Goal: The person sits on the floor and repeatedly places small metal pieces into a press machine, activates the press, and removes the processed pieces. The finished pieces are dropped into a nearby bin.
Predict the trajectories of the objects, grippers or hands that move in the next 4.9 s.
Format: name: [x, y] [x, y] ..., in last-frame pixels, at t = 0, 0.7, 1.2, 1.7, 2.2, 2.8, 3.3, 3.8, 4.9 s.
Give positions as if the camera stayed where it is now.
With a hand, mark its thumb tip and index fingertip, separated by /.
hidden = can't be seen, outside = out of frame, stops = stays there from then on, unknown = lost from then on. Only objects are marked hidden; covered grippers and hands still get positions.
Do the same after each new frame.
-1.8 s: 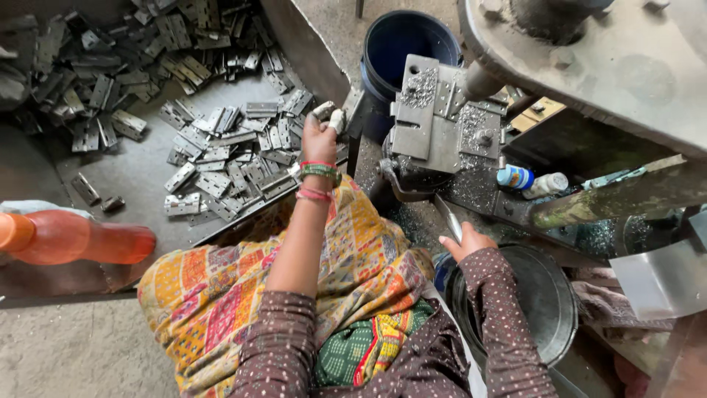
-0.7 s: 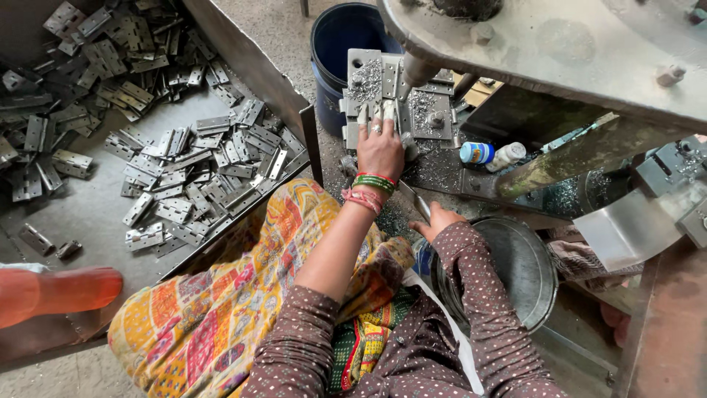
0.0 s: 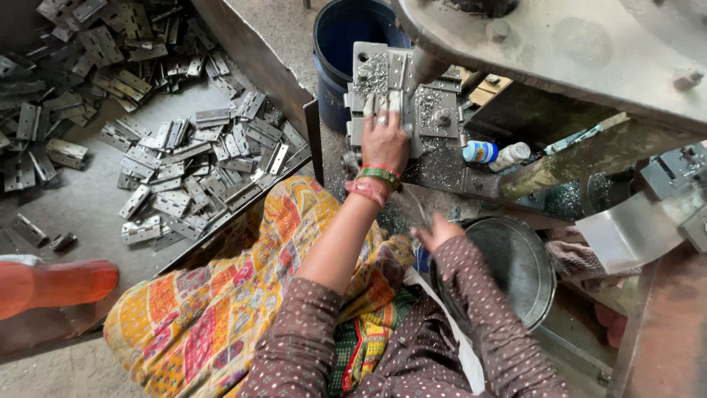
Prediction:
steel hinge: [400, 71] [402, 52] hidden hidden hidden hidden hidden hidden hidden
steel hinge: [397, 105] [396, 84] hidden hidden hidden hidden hidden hidden hidden
steel hinge: [413, 144] [413, 144] [409, 133] [398, 113] [396, 136] [399, 141] [401, 137] [397, 110] [398, 86]
left hand: [399, 127]/[398, 126] [396, 111]/[393, 112] [399, 155]/[395, 156] [406, 126]/[405, 125] [400, 161]/[399, 139] [398, 173]/[402, 145] [406, 167]/[403, 149] [401, 133]/[397, 118] [401, 114]/[397, 112]

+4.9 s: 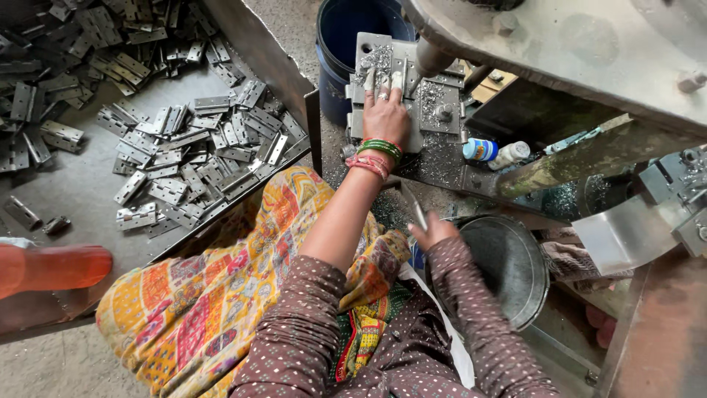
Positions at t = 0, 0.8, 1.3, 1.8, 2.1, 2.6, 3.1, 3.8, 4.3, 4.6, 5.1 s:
metal press lever handle: [419, 213] [440, 217] [440, 217] [440, 217] [440, 217] [440, 217] [440, 217] [440, 217] [440, 217] [423, 197] [419, 218]
steel hinge: [400, 80] hidden hidden hidden hidden [403, 74] [403, 74] [403, 74] [403, 74] [403, 74] [402, 63]
steel hinge: hidden hidden hidden hidden hidden hidden [172, 151] [311, 146] [395, 122] [396, 104] [398, 98]
left hand: [402, 108]/[398, 106] [220, 283]/[217, 264] [312, 338]/[319, 318] [328, 347]/[342, 329] [322, 327]/[325, 307] [197, 206]/[161, 191] [171, 159]/[163, 154] [294, 165]/[305, 151] [398, 155]/[395, 146] [400, 129]/[396, 119] [401, 124]/[396, 113]
right hand: [409, 226]/[429, 219] [402, 262]/[404, 228] [541, 338]/[535, 329] [510, 336]/[506, 320] [511, 316]/[504, 297] [247, 305]/[244, 302] [255, 283]/[256, 286] [274, 294]/[272, 286] [400, 266]/[399, 251] [415, 218]/[438, 207] [408, 228]/[421, 230]

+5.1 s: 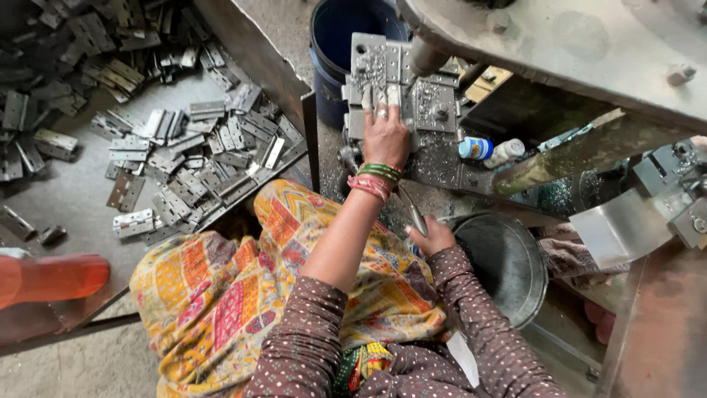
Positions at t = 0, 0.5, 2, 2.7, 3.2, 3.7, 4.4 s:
steel hinge: hidden hidden [400, 136] [389, 114] [396, 106] [395, 106] [396, 87]
left hand: [397, 124]/[392, 114] [396, 128]/[393, 125] [404, 165]/[402, 148] [386, 130]/[381, 111] [399, 129]/[394, 122] [397, 131]/[394, 124] [400, 110]/[394, 105]
right hand: [408, 228]/[421, 230] [406, 231]/[422, 218] [412, 219]/[431, 209] [410, 218]/[429, 208] [411, 221]/[431, 208] [411, 231]/[433, 222] [410, 228]/[429, 216]

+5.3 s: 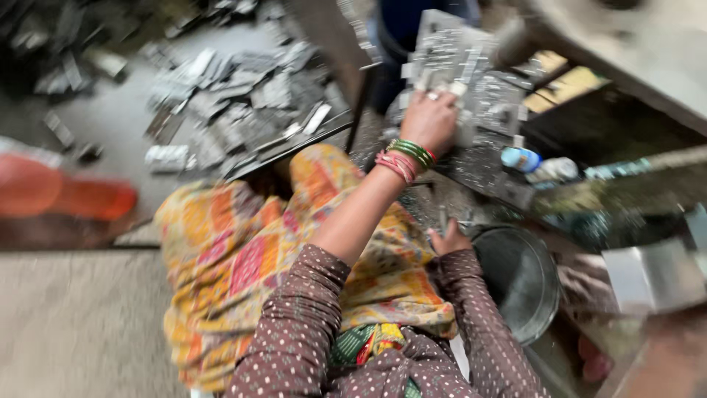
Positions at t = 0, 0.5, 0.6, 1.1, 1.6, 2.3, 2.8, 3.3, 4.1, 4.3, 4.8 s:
metal press lever handle: [443, 221] [476, 197] [477, 197] [479, 200] [459, 207] [452, 204] [440, 216] [434, 217] [450, 209] [434, 219] [456, 208]
steel hinge: [468, 69] [470, 62] [470, 62] [470, 62] [470, 62] [470, 62] [470, 55] [469, 55] [473, 32] hidden hidden
steel hinge: hidden hidden [188, 140] [189, 148] [385, 94] [452, 98] [452, 94] [453, 93] [458, 70] [464, 59] hidden
left hand: [452, 118]/[450, 114] [222, 132]/[206, 118] [214, 142]/[200, 134] [203, 151]/[193, 142] [378, 117]/[379, 102] [448, 130]/[446, 126] [449, 122]/[445, 114] [447, 123]/[444, 120] [450, 105]/[447, 107] [452, 102]/[450, 100] [449, 162]/[452, 143]
right hand: [430, 228]/[449, 223] [470, 204]/[485, 195] [471, 204]/[487, 194] [472, 205]/[485, 199] [450, 210]/[464, 201] [436, 216]/[463, 203] [428, 227]/[448, 222] [422, 228]/[438, 223] [435, 226]/[458, 224] [427, 227]/[441, 224] [447, 211]/[466, 196]

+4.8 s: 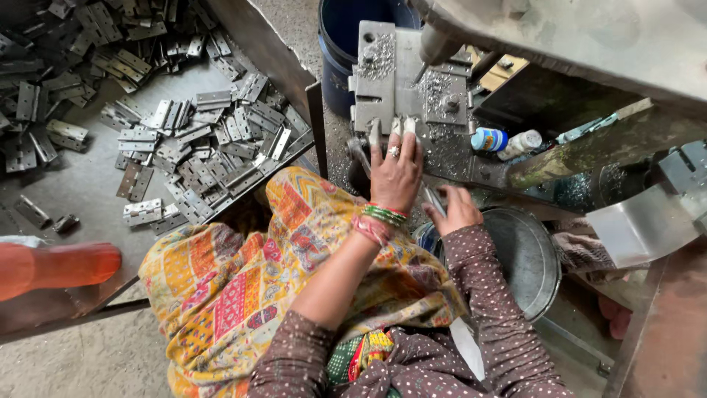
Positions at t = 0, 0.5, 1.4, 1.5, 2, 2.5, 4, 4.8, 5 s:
metal press lever handle: [435, 201] [435, 203] [420, 213] [423, 212] [422, 214] [429, 213] [449, 191] [460, 186] [450, 188]
steel hinge: [404, 128] [403, 100] [406, 94] [406, 91] [407, 80] [409, 66] stops
steel hinge: hidden hidden hidden hidden hidden hidden hidden [155, 165] [158, 151]
left hand: [414, 158]/[413, 140] [414, 125]/[414, 112] [406, 124]/[404, 117] [407, 123]/[403, 116] [406, 116]/[404, 115] [410, 105]/[408, 105] [297, 147]/[287, 126] [155, 154]/[150, 154] [166, 150]/[155, 144]
right hand: [426, 205]/[442, 188] [426, 206]/[442, 189] [411, 227]/[429, 212] [413, 224]/[433, 212] [412, 227]/[432, 217] [416, 224]/[432, 224] [439, 204]/[454, 207] [448, 202]/[467, 199] [437, 203]/[457, 201]

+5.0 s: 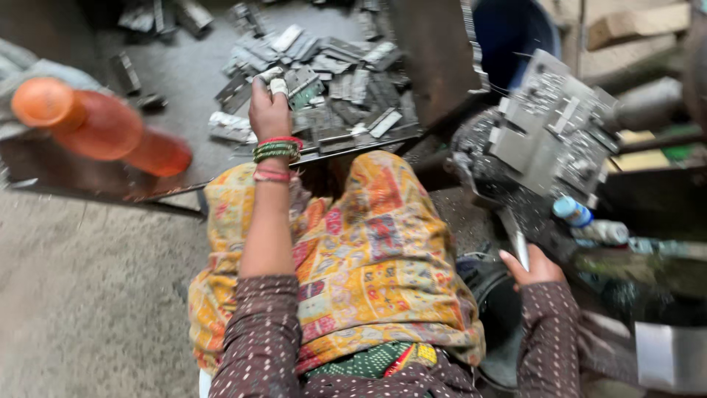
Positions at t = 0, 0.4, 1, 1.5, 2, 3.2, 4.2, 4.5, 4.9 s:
metal press lever handle: [519, 245] [496, 245] [490, 243] [471, 250] [475, 250] [490, 246] [488, 245] [469, 253] [466, 250]
steel hinge: [566, 115] [566, 115] [566, 115] [566, 110] [568, 96] hidden hidden hidden hidden
steel hinge: [271, 80] [493, 131] [528, 141] [528, 136] [533, 123] hidden hidden hidden hidden
steel hinge: hidden [506, 152] [525, 181] [525, 181] [525, 181] [519, 175] [526, 141] stops
left hand: [278, 83]/[269, 72] [488, 141]/[488, 126] [517, 168]/[515, 160] [517, 163]/[513, 157] [524, 149]/[518, 143] [517, 206]/[526, 195] [518, 166]/[515, 157] [517, 166]/[516, 153] [521, 163]/[521, 151]
right hand: [502, 254]/[517, 260] [481, 249]/[501, 254] [472, 253]/[499, 252] [463, 257]/[478, 258] [466, 256]/[478, 260] [473, 251]/[496, 254] [471, 253]/[493, 257] [455, 258]/[473, 260] [457, 255]/[472, 256]

